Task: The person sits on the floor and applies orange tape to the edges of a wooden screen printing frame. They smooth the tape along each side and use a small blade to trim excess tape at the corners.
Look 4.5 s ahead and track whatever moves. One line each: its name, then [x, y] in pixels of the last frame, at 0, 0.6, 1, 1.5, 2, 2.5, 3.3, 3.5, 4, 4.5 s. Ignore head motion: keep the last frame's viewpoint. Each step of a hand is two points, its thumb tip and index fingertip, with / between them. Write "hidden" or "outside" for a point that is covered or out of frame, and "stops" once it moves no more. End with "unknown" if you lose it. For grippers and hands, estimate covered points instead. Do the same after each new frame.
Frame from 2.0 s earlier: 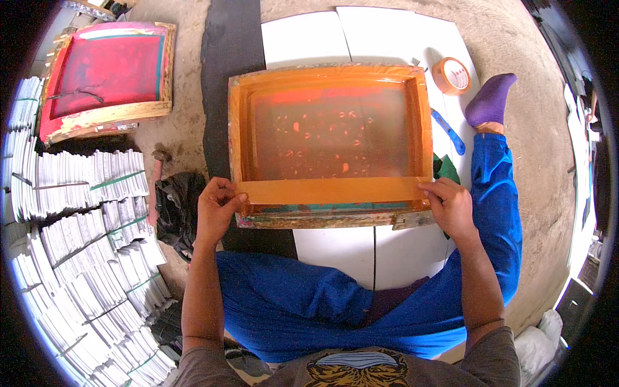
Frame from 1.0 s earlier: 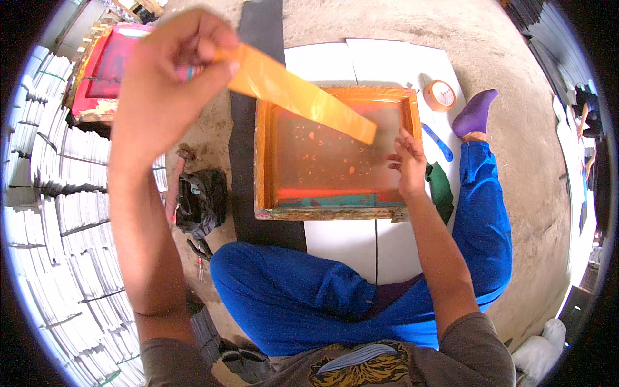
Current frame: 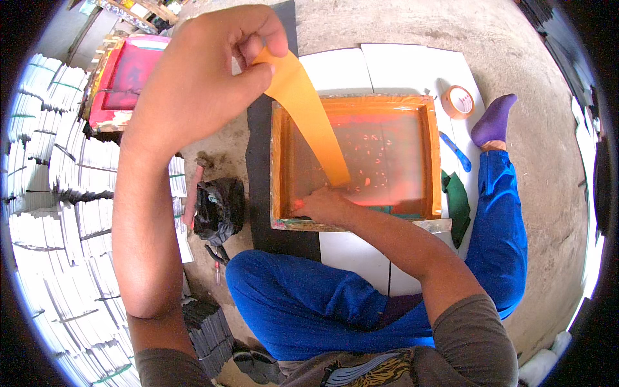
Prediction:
strip of orange tape: [311, 121] [311, 131] [300, 138] [291, 149] [302, 199] [277, 224] [338, 201] [352, 199] [363, 197] [359, 200]
left hand: [262, 67]/[265, 52] [278, 110]/[280, 100] [276, 118]/[280, 108] [275, 130]/[280, 115] [257, 217]/[265, 196] [116, 286]/[98, 285] [210, 195]/[201, 182] [244, 196]/[236, 189] [275, 200]/[273, 195] [278, 198]/[275, 194]
right hand: [303, 219]/[301, 217] [302, 217]/[296, 216] [302, 211]/[293, 214] [303, 209]/[298, 207] [321, 201]/[319, 159] [366, 225]/[362, 217] [437, 211]/[437, 207] [442, 204]/[443, 200] [441, 195]/[443, 193] [437, 198]/[438, 188]

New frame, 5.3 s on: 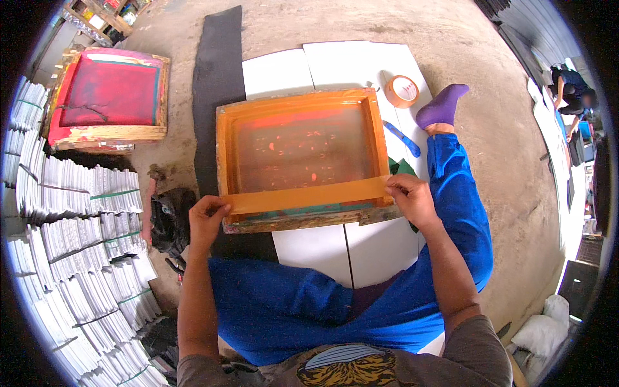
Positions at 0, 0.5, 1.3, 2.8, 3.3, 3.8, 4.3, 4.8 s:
strip of orange tape: [308, 196] [308, 204] [309, 207] [307, 213] stops
left hand: [228, 206]/[224, 202] [228, 215]/[228, 208] [231, 218]/[230, 211] [232, 226]/[232, 222] [236, 224]/[238, 220] stops
right hand: [391, 187]/[392, 185] [384, 199]/[385, 193] [383, 202]/[383, 198] [387, 206]/[385, 203] [390, 209]/[385, 205] [388, 212]/[386, 210] stops

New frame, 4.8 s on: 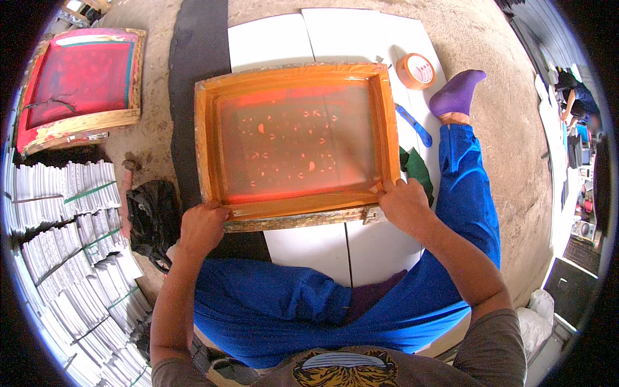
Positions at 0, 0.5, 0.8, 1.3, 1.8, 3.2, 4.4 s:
left hand: [220, 219]/[224, 215] [221, 218]/[224, 215] [222, 218]/[222, 216] [222, 218]/[224, 215] [223, 218]/[223, 215] [222, 215]/[218, 215] [232, 214]/[233, 212]
right hand: [388, 204]/[389, 200] [387, 205]/[390, 203] [386, 205]/[390, 203] [386, 201]/[390, 202] [386, 202]/[388, 203] [381, 195]/[384, 197] [385, 189]/[385, 186]

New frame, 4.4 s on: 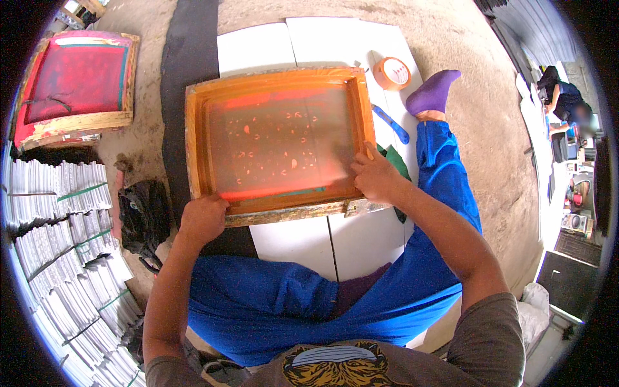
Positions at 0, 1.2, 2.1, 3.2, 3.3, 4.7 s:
left hand: [220, 212]/[220, 211] [221, 213]/[222, 208] [254, 226]/[248, 205] [206, 194]/[192, 175] stops
right hand: [366, 186]/[366, 183] [357, 186]/[356, 178] [351, 224]/[343, 191] [242, 239]/[240, 206] [240, 238]/[237, 204] [228, 232]/[227, 210]

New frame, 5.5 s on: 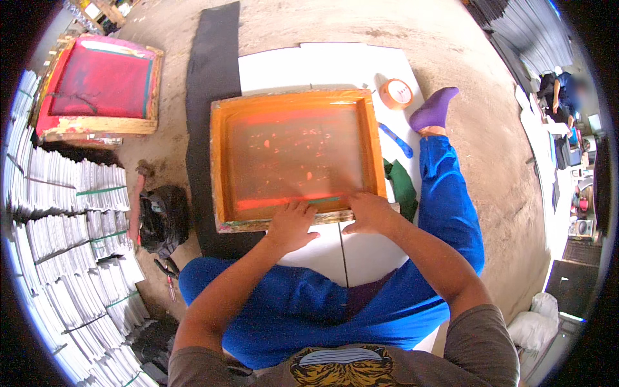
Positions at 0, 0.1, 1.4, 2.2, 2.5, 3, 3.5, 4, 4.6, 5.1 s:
strip of orange tape: [292, 207] [294, 208] [317, 207] [317, 205] [311, 208] [301, 211] stops
left hand: [316, 235]/[309, 210] [333, 231]/[327, 208] [360, 229]/[358, 206] [366, 230]/[364, 208] [359, 227]/[356, 204] [359, 223]/[354, 205] [344, 226]/[343, 207] [235, 209]/[224, 194] [226, 205]/[223, 207] [269, 222]/[258, 208]
right hand: [347, 228]/[349, 202] [360, 218]/[360, 193] [373, 222]/[374, 185] [373, 220]/[370, 189] [372, 200]/[369, 193] [359, 193]/[361, 189] [349, 199]/[345, 179] [322, 197]/[319, 192] [244, 208]/[248, 205] [313, 195]/[320, 193]

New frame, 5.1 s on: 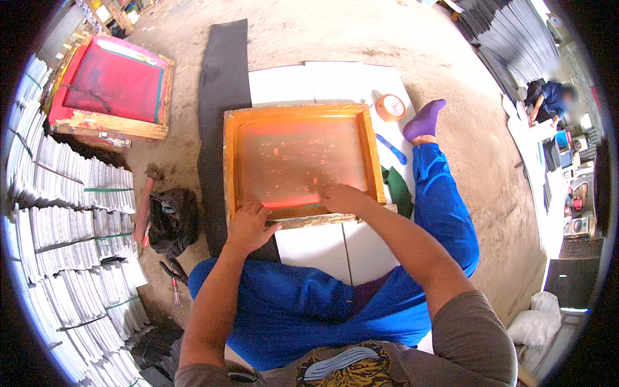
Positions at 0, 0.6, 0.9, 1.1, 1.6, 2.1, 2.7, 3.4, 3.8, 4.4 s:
left hand: [277, 225]/[267, 211] [271, 230]/[262, 211] [271, 229]/[260, 213] [272, 233]/[260, 215] [246, 203]/[232, 201] [246, 204]/[230, 192] stops
right hand: [319, 200]/[325, 199] [334, 199]/[343, 200] [338, 198]/[346, 200] [326, 205]/[336, 208] [251, 213]/[263, 216] [253, 144]/[259, 125] [249, 146]/[251, 127] [305, 135]/[304, 121] [276, 141]/[282, 124] [252, 154]/[249, 137]

